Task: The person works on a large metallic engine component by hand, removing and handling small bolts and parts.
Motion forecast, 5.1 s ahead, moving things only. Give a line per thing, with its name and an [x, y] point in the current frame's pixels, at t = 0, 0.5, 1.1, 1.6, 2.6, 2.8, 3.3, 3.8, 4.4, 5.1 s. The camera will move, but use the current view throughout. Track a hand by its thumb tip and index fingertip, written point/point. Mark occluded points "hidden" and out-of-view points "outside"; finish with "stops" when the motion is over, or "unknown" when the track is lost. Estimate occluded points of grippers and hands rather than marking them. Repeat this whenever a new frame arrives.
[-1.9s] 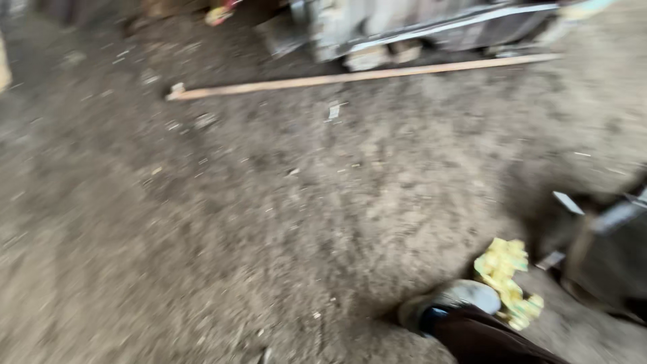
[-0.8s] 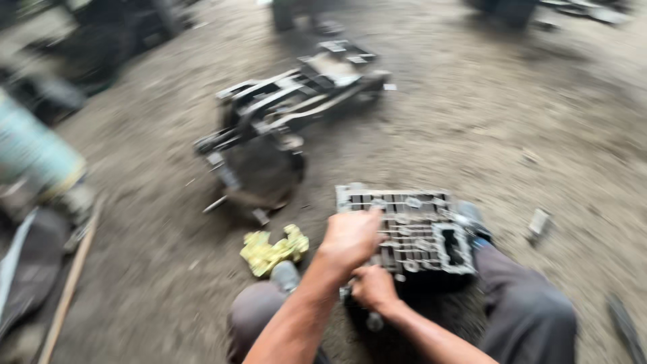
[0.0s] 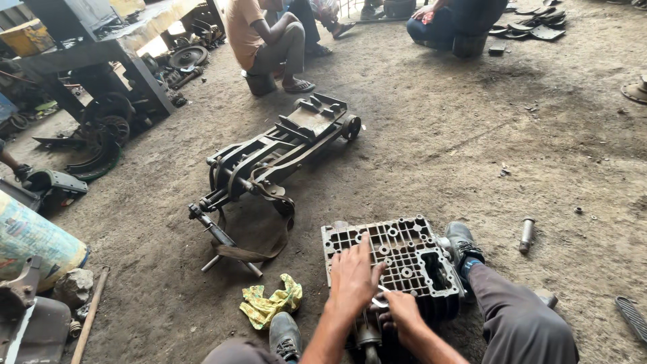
small silver oval metal flange plate: [381, 297] [359, 313] [357, 318] [364, 315] [354, 301] [355, 302] [355, 300] stops
left hand: [383, 268]/[361, 237] [344, 310]/[356, 318] [349, 310]/[358, 320] [358, 308]/[362, 321] [348, 297]/[352, 314] [349, 296]/[351, 312] [349, 295]/[354, 310] [350, 296]/[355, 312] stops
right hand: [384, 289]/[375, 295] [369, 312]/[362, 319] [367, 316]/[359, 325] [367, 328]/[359, 342] [356, 312]/[350, 320] [356, 313]/[351, 321] [355, 305]/[353, 323] [360, 300]/[360, 319] [360, 299]/[355, 314] [359, 295]/[356, 312]

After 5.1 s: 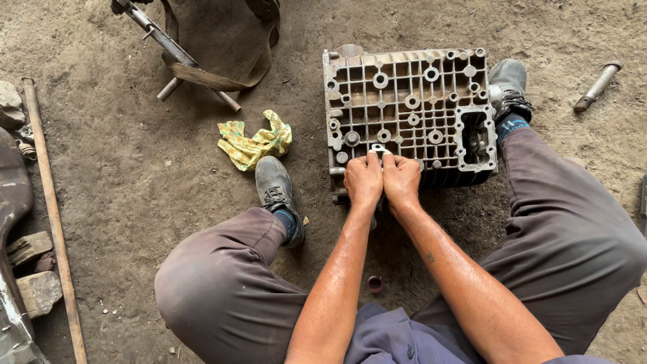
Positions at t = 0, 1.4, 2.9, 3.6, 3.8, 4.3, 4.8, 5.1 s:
small silver oval metal flange plate: [379, 154] [381, 154] [386, 154] [405, 151] [413, 157] [410, 156] [404, 152] [412, 149]
left hand: [371, 152]/[380, 174] [373, 154]/[381, 172] [379, 150]/[381, 168] [397, 150]/[395, 167] [388, 150]/[389, 165] [386, 158]/[334, 137] [396, 177]/[337, 139] [400, 177]/[337, 139]
right hand: [386, 153]/[379, 172] [387, 154]/[384, 170] [392, 152]/[386, 166] [410, 154]/[403, 161] [419, 153]/[419, 161] [415, 145]/[421, 159] [403, 145]/[415, 154] [405, 150]/[409, 144]

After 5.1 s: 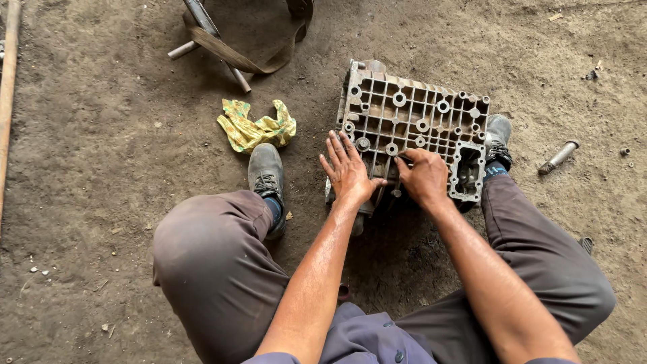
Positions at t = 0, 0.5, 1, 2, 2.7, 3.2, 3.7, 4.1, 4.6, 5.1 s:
right hand: [397, 160]/[402, 155] [403, 151]/[407, 165] [402, 159]/[403, 158] [394, 152]/[398, 149] [406, 149]/[410, 156] [398, 144]/[404, 151] [400, 146]/[400, 155] [401, 149]/[400, 156] [401, 145]/[401, 153] [406, 150]/[404, 159]

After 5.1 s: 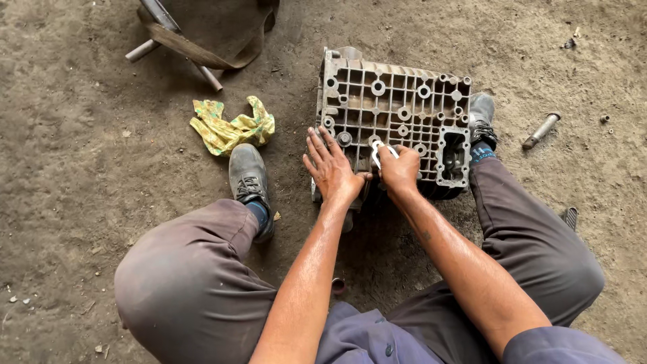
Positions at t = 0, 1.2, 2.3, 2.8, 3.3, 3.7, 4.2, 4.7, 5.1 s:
small silver oval metal flange plate: [382, 154] hidden [383, 123] [387, 118] [386, 119] [385, 120] [380, 122] [379, 116] [377, 115]
left hand: [372, 175]/[319, 127] [384, 173]/[322, 128] [387, 172]/[327, 126] stops
right hand: [381, 144]/[379, 153] [386, 115]/[391, 121] [377, 130]/[380, 123] [385, 125]/[385, 119] [373, 128]/[380, 134] [378, 121]/[380, 120] [376, 123]/[376, 123] [373, 117]/[374, 118] [379, 111]/[377, 116]

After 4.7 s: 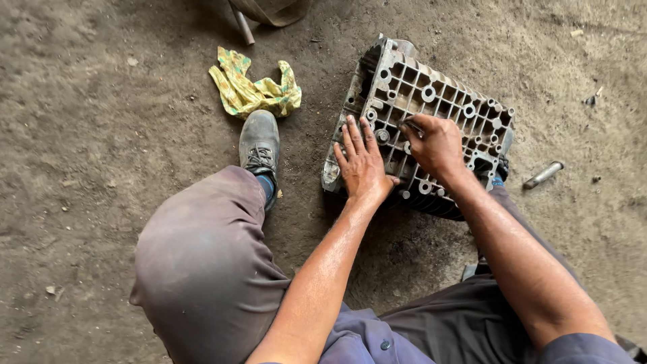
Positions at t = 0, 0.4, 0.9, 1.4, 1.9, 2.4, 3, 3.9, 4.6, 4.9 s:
left hand: [401, 183]/[358, 119] [404, 183]/[360, 119] [405, 178]/[362, 116] [408, 176]/[364, 114] [410, 175]/[366, 111] [412, 174]/[370, 111] [411, 174]/[368, 111] [407, 176]/[367, 114] [406, 180]/[364, 117] [405, 182]/[365, 117]
right hand: [406, 126]/[406, 127] [412, 122]/[407, 125] [409, 128]/[401, 121] [406, 119]/[413, 124] [407, 131]/[418, 132] [427, 114]/[427, 115] [411, 129]/[423, 127] [419, 122]/[424, 124] [400, 123]/[406, 124] [406, 120]/[414, 128]

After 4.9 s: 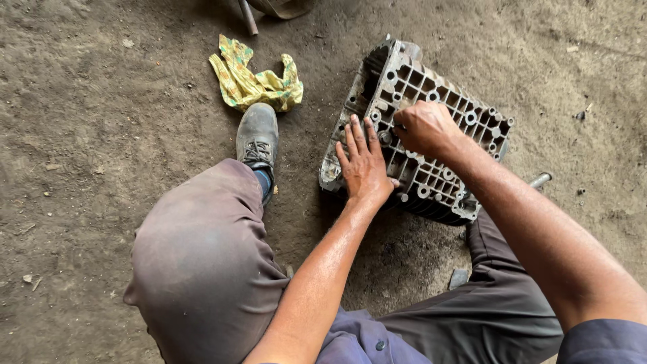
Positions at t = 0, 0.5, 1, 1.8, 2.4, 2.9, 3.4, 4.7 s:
small silver oval metal flange plate: [399, 127] [402, 132] [398, 140] [386, 133] [391, 138] [395, 142] [396, 112] [389, 106]
left hand: [400, 184]/[361, 118] [397, 186]/[360, 120] [393, 187]/[356, 122] [388, 190]/[353, 123] [389, 191]/[353, 124] [388, 192]/[352, 126] [392, 189]/[352, 123] [395, 188]/[357, 123]
right hand: [403, 121]/[411, 130] [394, 137]/[394, 127] [394, 142]/[394, 143] [389, 132]/[393, 140] [395, 145]/[400, 147] [388, 146]/[392, 135] [391, 115]/[395, 105] [390, 115]/[393, 107]

